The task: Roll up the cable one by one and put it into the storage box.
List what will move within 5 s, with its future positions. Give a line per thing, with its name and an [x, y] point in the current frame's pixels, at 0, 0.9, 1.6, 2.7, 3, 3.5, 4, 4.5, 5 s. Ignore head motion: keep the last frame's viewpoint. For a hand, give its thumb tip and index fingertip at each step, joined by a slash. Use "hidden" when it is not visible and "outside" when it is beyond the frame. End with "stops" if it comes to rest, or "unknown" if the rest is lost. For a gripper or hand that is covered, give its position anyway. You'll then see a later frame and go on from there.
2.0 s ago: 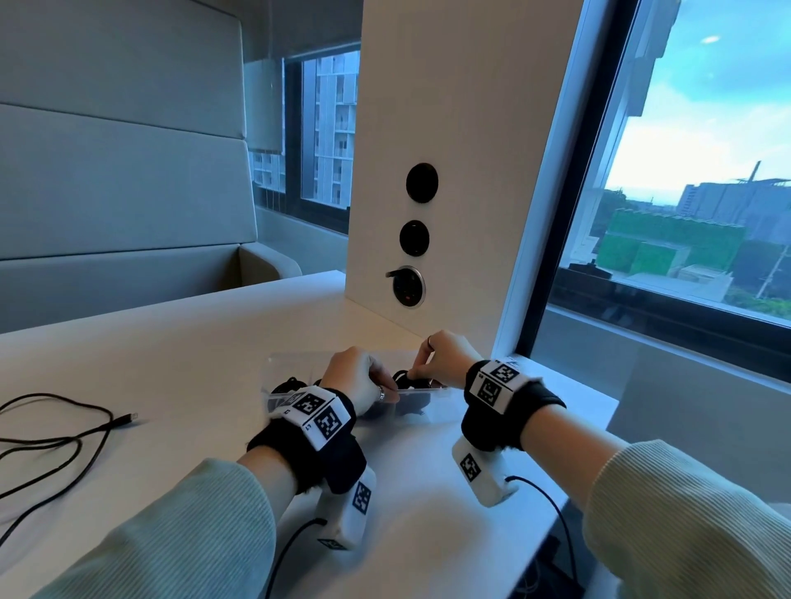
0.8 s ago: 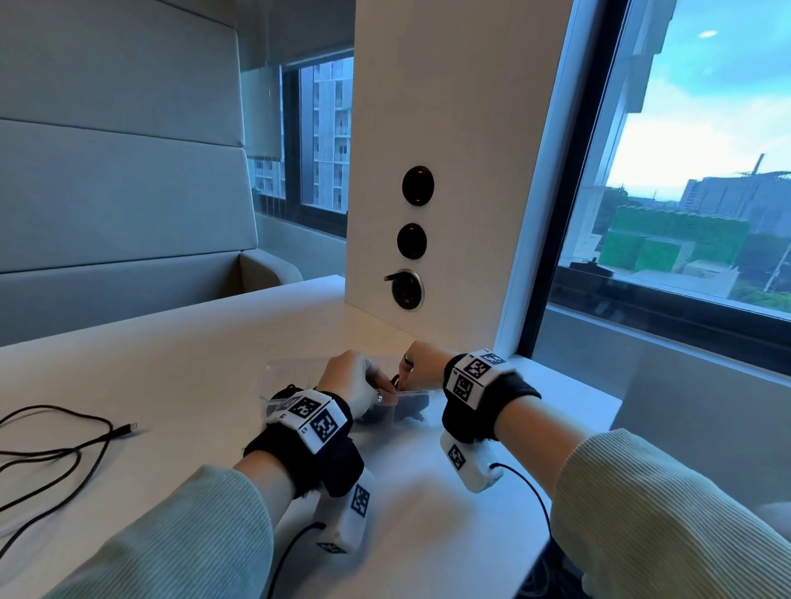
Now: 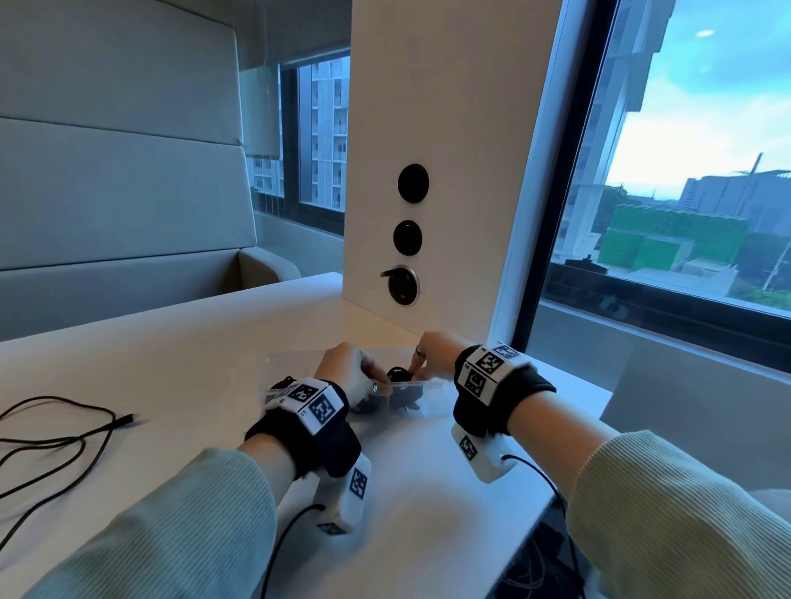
black USB cable: [56, 446] [36, 461] [160, 392] [373, 353] [375, 362] [345, 302] [312, 340] [298, 308] [311, 370]
left hand: [376, 384]/[392, 385] [54, 489]/[56, 453] [205, 336]/[214, 326] [317, 214]/[346, 259] [301, 235]/[295, 270] [348, 321]/[369, 337] [329, 279]/[368, 311] [296, 255]/[345, 267] [336, 327]/[355, 366]
right hand: [414, 376]/[412, 368] [159, 480]/[167, 435] [216, 337]/[209, 348] [350, 295]/[350, 337] [399, 346]/[421, 377] [363, 264]/[370, 292] [363, 350]/[377, 381] [329, 369]/[324, 406] [401, 296]/[431, 307]

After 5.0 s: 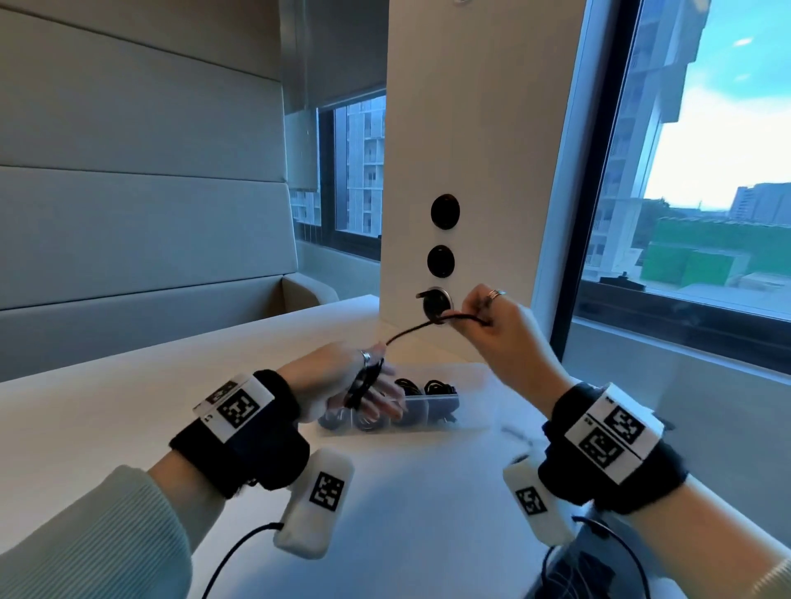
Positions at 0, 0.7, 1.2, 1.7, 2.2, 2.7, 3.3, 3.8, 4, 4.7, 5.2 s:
black USB cable: [367, 377] [377, 379] [371, 329] [382, 333] [376, 373] [358, 333] [344, 322] [357, 376] [364, 359] [363, 335] [366, 337]
left hand: [384, 341]/[400, 376] [400, 340]/[414, 376] [373, 281]/[412, 303] [381, 287]/[411, 312] [393, 333]/[419, 372] [344, 292]/[392, 305] [329, 285]/[367, 298] [373, 334]/[401, 373] [364, 317]/[392, 347] [358, 278]/[357, 314] [351, 295]/[354, 321]
right hand: [440, 314]/[467, 323] [422, 297]/[431, 331] [400, 379]/[404, 404] [395, 346]/[392, 370] [412, 330]/[418, 359] [366, 390]/[370, 419] [366, 341]/[363, 367] [407, 322]/[415, 349] [390, 318]/[390, 341] [381, 363]/[386, 368] [394, 319]/[375, 323]

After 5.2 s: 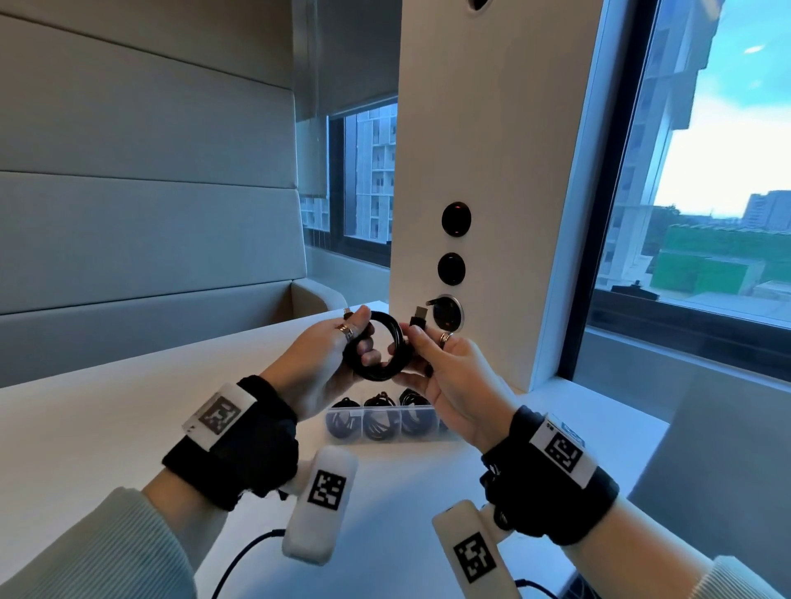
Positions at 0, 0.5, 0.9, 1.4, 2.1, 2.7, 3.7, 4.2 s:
black USB cable: [379, 346] [386, 358] [389, 357] [392, 364] [430, 374] [484, 370] [494, 408] [498, 410]
left hand: [365, 303]/[368, 330] [377, 316]/[386, 336] [375, 317]/[406, 343] [381, 323]/[397, 335] [430, 340]/[439, 354] [484, 370]/[477, 365] [508, 415]/[495, 412] [495, 426]/[489, 418]
right hand: [408, 329]/[389, 331] [395, 365]/[390, 361] [397, 359]/[389, 346] [384, 348]/[384, 338] [434, 350]/[426, 341] [486, 358]/[483, 351] [494, 390]/[495, 389] [494, 390]/[491, 384]

